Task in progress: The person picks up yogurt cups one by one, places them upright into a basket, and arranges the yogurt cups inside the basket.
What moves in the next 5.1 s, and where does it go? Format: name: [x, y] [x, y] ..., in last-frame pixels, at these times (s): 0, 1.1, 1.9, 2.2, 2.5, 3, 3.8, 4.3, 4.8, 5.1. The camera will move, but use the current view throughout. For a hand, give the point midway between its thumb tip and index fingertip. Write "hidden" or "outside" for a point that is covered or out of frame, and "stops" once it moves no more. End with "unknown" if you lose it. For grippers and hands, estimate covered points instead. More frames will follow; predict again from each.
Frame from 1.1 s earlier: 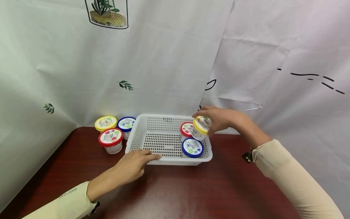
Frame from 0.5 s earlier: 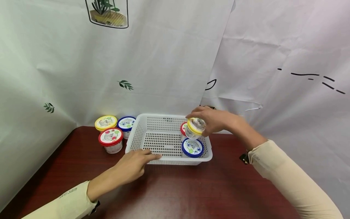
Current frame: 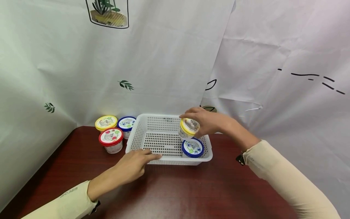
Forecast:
yogurt cup with yellow lid: [189, 128] [176, 132] [168, 143] [166, 145] [167, 148] [169, 150] stops
right hand: [184, 128] [171, 135] [162, 144] [161, 148] [161, 149] [164, 153] [164, 152] [164, 152] stops

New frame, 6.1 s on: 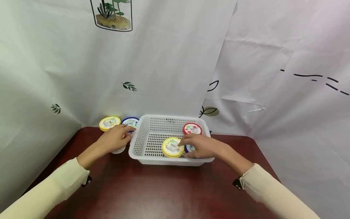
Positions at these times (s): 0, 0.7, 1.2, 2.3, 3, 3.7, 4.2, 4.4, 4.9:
yogurt cup with red lid: [116, 146] [116, 146] [116, 142] [115, 144] [115, 146] [114, 146] [114, 146] [114, 144] [114, 137]
left hand: [130, 134] [122, 134] [121, 133] [120, 139] [119, 145] [120, 147] [119, 146] [118, 144] [119, 136]
right hand: [180, 153] [192, 163] [197, 164] stops

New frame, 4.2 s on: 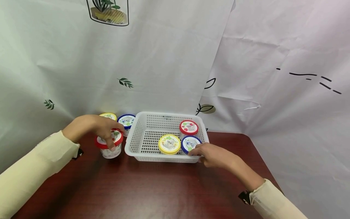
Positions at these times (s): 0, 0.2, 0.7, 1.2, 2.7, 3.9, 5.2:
yogurt cup with red lid: [110, 144] [110, 141] [111, 135] [116, 131] [137, 135] [142, 143] [146, 145]
left hand: [115, 143] [114, 141] [115, 134] [121, 131] [143, 137] [147, 146] [153, 146]

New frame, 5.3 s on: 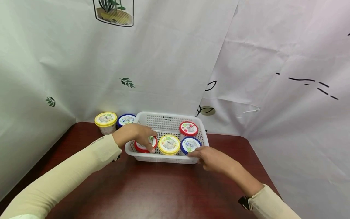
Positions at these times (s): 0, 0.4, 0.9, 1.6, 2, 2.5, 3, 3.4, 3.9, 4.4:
left hand: [153, 145] [153, 145] [150, 142] [142, 133] [135, 129] [126, 127] [125, 126] [127, 126] stops

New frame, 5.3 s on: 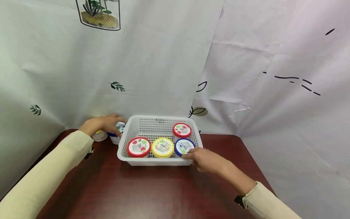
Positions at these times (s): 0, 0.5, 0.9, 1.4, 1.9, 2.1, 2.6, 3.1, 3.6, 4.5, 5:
yogurt cup with blue lid: [117, 132] [115, 133] [115, 136] [114, 137] [112, 137] [111, 138] [106, 142] [100, 142] [101, 138] [107, 133] [109, 130]
left hand: [119, 131] [118, 132] [117, 135] [117, 136] [114, 136] [113, 136] [108, 140] [103, 141] [103, 137] [110, 132] [112, 130]

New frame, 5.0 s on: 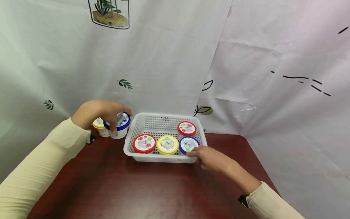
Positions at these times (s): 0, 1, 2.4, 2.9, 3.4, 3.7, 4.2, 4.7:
yogurt cup with blue lid: [118, 125] [134, 121] [148, 121] [151, 121] [155, 122] [155, 124] [157, 126] [157, 128]
left hand: [120, 126] [135, 122] [152, 120] [155, 119] [159, 120] [159, 123] [161, 124] [161, 126]

